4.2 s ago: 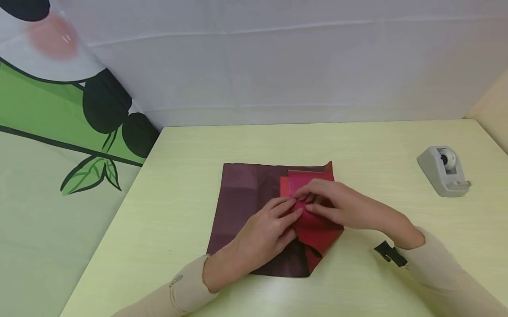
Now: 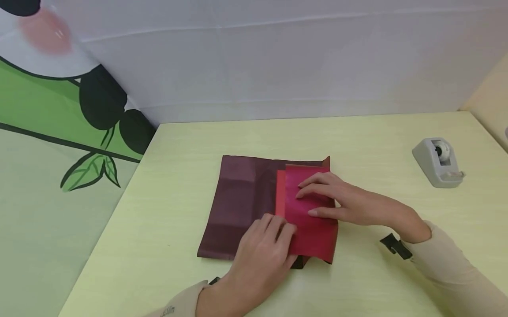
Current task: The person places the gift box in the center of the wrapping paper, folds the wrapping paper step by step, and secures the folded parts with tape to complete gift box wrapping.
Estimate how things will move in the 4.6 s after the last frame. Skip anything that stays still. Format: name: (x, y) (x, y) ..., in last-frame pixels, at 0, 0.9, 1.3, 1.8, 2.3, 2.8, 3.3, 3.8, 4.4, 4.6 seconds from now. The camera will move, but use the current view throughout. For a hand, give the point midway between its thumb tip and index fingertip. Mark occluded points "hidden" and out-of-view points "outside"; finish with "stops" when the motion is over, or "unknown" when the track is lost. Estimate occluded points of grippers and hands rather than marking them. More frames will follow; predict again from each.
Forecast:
left hand: (285, 239) (304, 268) (326, 285) (339, 311) (329, 261) (313, 237) (309, 234) stops
right hand: (298, 207) (298, 207) (298, 207) (298, 207) (300, 207) (301, 198) (304, 179) (305, 168) (304, 164) (306, 163)

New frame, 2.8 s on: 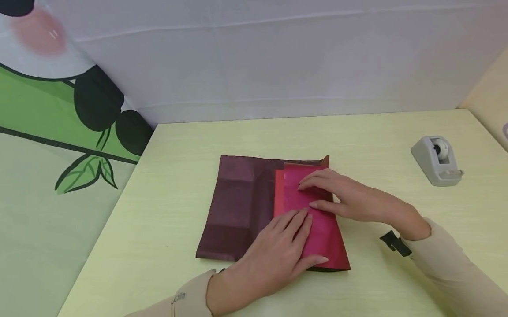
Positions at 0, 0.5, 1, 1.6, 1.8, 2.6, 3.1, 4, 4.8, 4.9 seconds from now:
right hand: (299, 198) (302, 179) (303, 168) (302, 164) (304, 162) (312, 152) (312, 149) (311, 144) (303, 188) (301, 192)

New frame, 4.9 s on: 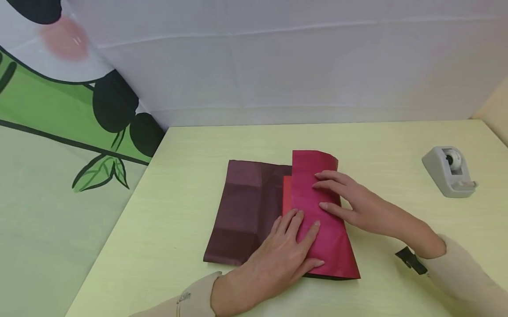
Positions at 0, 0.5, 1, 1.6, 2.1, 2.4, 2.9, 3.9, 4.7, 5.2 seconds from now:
left hand: (312, 242) (310, 240) (305, 233) (271, 202) (272, 206) (274, 205) (277, 202) (242, 195) (228, 187) (226, 183)
right hand: (310, 197) (304, 206) stops

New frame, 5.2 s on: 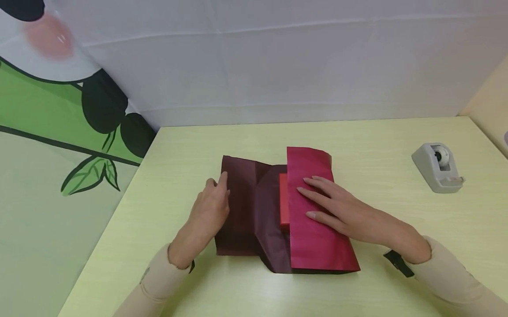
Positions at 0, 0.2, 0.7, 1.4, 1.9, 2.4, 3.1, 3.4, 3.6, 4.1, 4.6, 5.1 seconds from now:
magenta and dark purple wrapping paper: (275, 212) (276, 211) (277, 210) (293, 208) (296, 208) (303, 209) (313, 208) stops
left hand: (221, 183) (223, 182) (229, 183) (241, 176) (256, 169) (276, 167) (303, 168) (310, 171) (312, 174) (313, 178) (317, 184) (295, 183)
right hand: (296, 202) (296, 202) (297, 202) (297, 202) (297, 202) (297, 202) (297, 202) (299, 203) (303, 202) (304, 191) (310, 187) (311, 186)

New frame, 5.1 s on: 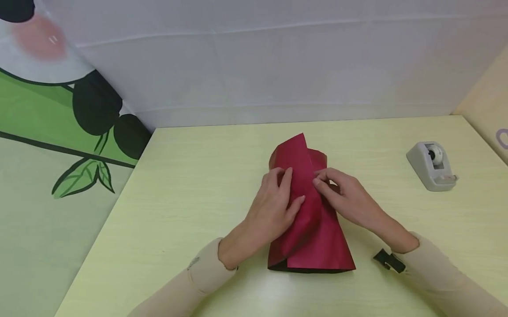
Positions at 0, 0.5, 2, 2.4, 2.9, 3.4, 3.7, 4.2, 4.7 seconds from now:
left hand: (291, 184) (282, 190) (289, 203) (290, 210) (292, 217) (289, 212) stops
right hand: (307, 186) (310, 186) (302, 205) (304, 208) (304, 208) (303, 208) (308, 209) (316, 202) (314, 200)

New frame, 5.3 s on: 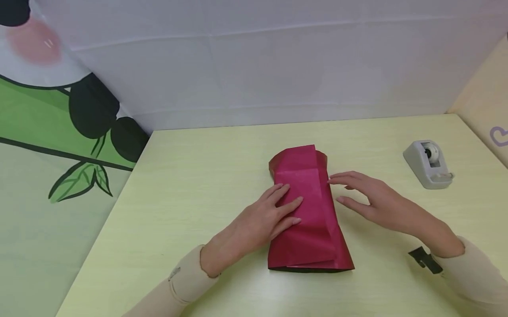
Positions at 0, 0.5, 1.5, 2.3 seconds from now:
right hand: (325, 192) (345, 186) (383, 175) (413, 173)

